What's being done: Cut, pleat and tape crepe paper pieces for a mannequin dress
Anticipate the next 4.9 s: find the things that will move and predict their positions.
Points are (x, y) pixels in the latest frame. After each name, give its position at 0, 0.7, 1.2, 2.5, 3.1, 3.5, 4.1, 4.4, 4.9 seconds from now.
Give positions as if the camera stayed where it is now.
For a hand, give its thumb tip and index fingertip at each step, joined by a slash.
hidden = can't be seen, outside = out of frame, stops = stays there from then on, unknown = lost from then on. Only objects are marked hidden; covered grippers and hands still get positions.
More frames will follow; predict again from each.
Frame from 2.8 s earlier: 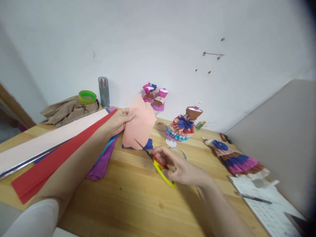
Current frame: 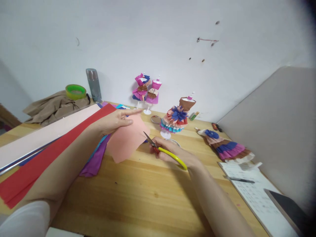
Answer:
left hand: (136, 123)/(142, 113) (132, 133)/(143, 122) (133, 133)/(142, 121) (134, 133)/(142, 123) (134, 136)/(142, 125) (131, 133)/(140, 123) (133, 134)/(142, 124) stops
right hand: (158, 156)/(153, 152) (157, 155)/(152, 151) (158, 154)/(154, 151) (155, 155)/(155, 150) (153, 154)/(152, 151) stops

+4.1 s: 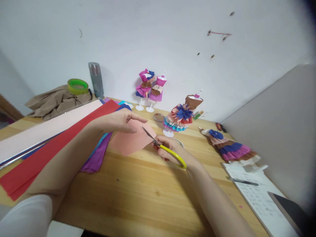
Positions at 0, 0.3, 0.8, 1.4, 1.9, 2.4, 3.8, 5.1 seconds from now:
left hand: (137, 132)/(145, 121) (137, 132)/(145, 123) (137, 131)/(146, 123) (137, 131)/(146, 124) (134, 131)/(145, 122) (132, 130)/(145, 120) (135, 135)/(148, 126) (134, 136)/(150, 129)

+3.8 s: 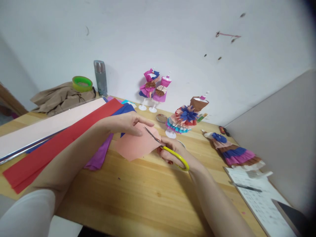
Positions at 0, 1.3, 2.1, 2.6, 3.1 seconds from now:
left hand: (139, 135)/(152, 126) (138, 135)/(154, 129) (139, 136)/(154, 130) (140, 138)/(156, 133) (141, 138)/(157, 134)
right hand: (160, 153)/(155, 150) (159, 156)/(155, 153) (160, 154)/(161, 153) (158, 154)/(164, 154) (158, 154)/(164, 154)

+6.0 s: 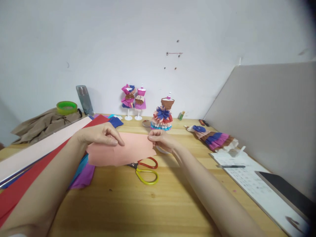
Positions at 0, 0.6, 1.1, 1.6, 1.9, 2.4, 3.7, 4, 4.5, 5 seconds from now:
peach crepe paper sheet: (122, 149) (125, 142) (125, 143) (123, 143) (119, 145) (111, 159) (114, 148) (114, 144) (96, 135) (118, 161)
scissors with red and yellow handles: (142, 169) (142, 169) (142, 169) (142, 169) (142, 169) (142, 169) (143, 171) (141, 170) (158, 134) (135, 150)
left hand: (117, 145)/(122, 146) (118, 143)/(127, 137) (118, 141)/(116, 141) (116, 138)/(113, 140) (114, 137)/(110, 140) (103, 145)/(99, 146) (108, 139)/(105, 140) (106, 137)/(101, 137) (85, 129)/(80, 131) (116, 149)/(113, 153)
right hand: (147, 138)/(150, 139) (149, 136)/(149, 126) (149, 132)/(150, 127) (150, 131)/(154, 132) (144, 138)/(150, 138) (132, 164)/(134, 162) (147, 167)/(147, 165) (148, 176)/(144, 169) (152, 142)/(153, 133) (128, 156)/(130, 147)

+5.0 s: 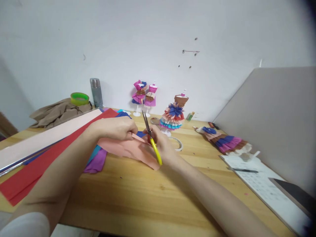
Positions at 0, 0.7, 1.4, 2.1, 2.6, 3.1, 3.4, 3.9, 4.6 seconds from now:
peach crepe paper sheet: (132, 149) (156, 138) (151, 125) (152, 121) (151, 130) (151, 127) (150, 128) (148, 133) (138, 120)
scissors with red and yellow handles: (152, 140) (170, 125) (170, 125) (167, 124) (167, 126) (166, 126) (163, 128) stops
right hand: (142, 145)/(145, 137) (159, 127)/(163, 119) (161, 125)/(164, 119) (163, 124)/(165, 117) (159, 125)/(162, 121) (157, 127)/(162, 120) (155, 128)/(159, 121) (154, 129)/(158, 121) (153, 129)/(156, 123)

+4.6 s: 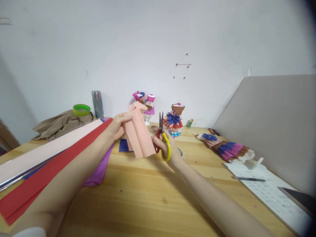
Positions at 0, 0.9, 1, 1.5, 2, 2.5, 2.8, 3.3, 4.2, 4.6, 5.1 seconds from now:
peach crepe paper sheet: (138, 130) (141, 130) (141, 131) (121, 113) (125, 117) (129, 119) (129, 121) (131, 124) (128, 122) (127, 122) (126, 122)
scissors with red and yellow handles: (162, 138) (165, 136) (166, 137) (160, 141) (155, 147) (155, 148) (153, 151) (153, 154) (151, 156) (151, 158) (148, 159)
left hand: (134, 117)/(136, 116) (136, 119)/(132, 122) (136, 120)/(131, 122) (109, 104)/(110, 99) (114, 107)/(116, 100) (117, 110)/(121, 104) (119, 110)/(122, 106) (121, 112)/(124, 107) (119, 111)/(123, 106) stops
right hand: (152, 138)/(155, 132) (153, 138)/(160, 129) (152, 138)/(160, 129) (162, 135)/(148, 136) (159, 138)/(141, 146) (160, 139)/(139, 146) (158, 144)/(141, 152) (157, 146)/(141, 156) (156, 148)/(141, 161) (151, 148)/(144, 165) (151, 150)/(138, 163)

